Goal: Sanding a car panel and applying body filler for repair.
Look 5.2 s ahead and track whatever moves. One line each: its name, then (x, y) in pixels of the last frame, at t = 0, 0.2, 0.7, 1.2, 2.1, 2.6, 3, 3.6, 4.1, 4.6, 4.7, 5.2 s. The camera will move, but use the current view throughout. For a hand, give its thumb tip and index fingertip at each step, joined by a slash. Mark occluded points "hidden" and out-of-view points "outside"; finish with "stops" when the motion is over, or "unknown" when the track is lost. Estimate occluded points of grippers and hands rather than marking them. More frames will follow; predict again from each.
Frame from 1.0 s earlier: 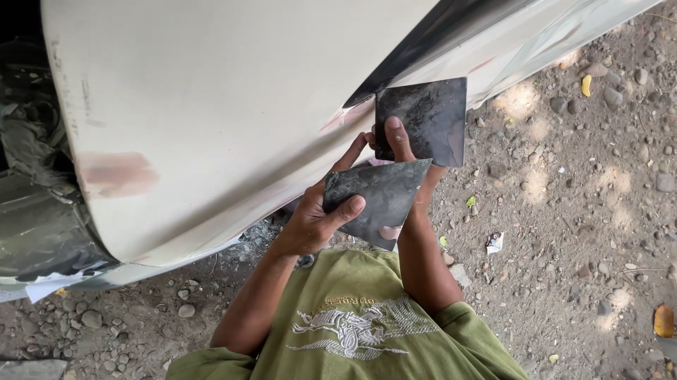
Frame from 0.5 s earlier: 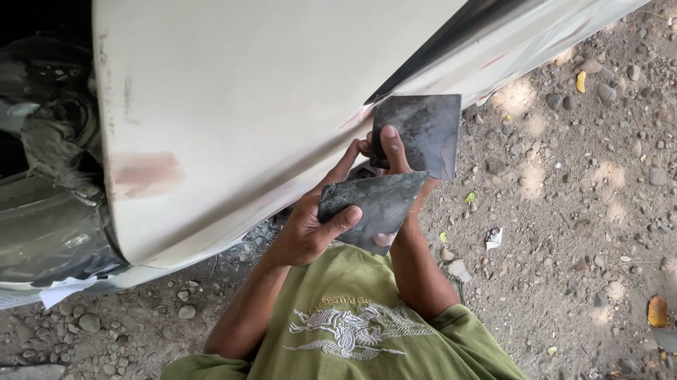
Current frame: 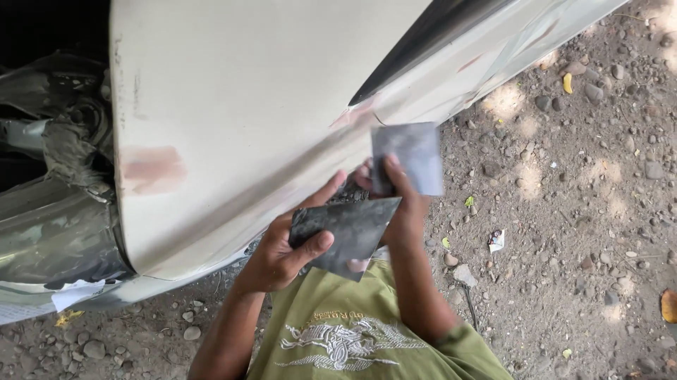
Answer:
dark metal putty plate with pink filler blob: (345, 233) (336, 232) (365, 200) (322, 205) (320, 217) (317, 219) (321, 218) (321, 222) (318, 218) (319, 218) (319, 219) (322, 223)
gray metal filler spreader: (406, 159) (451, 212) (441, 208) (441, 164) (419, 123) (411, 111) (409, 112) (392, 131) (389, 126) (383, 124) (383, 125) (379, 141)
left hand: (330, 235)/(341, 222) (325, 241)/(332, 242) (351, 190)/(358, 187) (312, 214)/(306, 234) (310, 223)/(314, 221) (309, 223)/(312, 231) (314, 222)/(319, 230) (312, 226)/(317, 228) (310, 224)/(313, 230) (309, 223)/(313, 225) stops
right hand: (391, 166)/(390, 160) (445, 220)/(456, 208) (446, 239)/(437, 223) (443, 199)/(413, 194) (417, 129)/(389, 117) (418, 128)/(385, 110) (413, 124)/(380, 111) (381, 146)/(368, 126) (378, 142)/(365, 123) (364, 143)/(360, 118) (357, 149)/(360, 120) (352, 171)/(358, 137)

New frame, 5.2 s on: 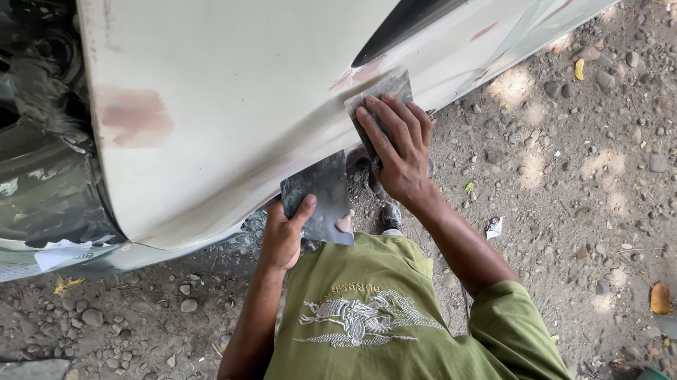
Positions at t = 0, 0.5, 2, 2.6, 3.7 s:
dark metal putty plate with pink filler blob: (319, 198) (312, 203) (267, 249) (293, 205) (188, 377)
gray metal filler spreader: (382, 113) (364, 99) (349, 119) (352, 231) (228, 366)
left hand: (310, 201)/(315, 202) (304, 201)/(307, 200) (259, 248)/(274, 239) (281, 213)/(281, 226) outside
right hand: (352, 144)/(360, 108) (347, 114)/(345, 92) (348, 128)/(350, 76) (360, 253)/(344, 233) (266, 363)/outside

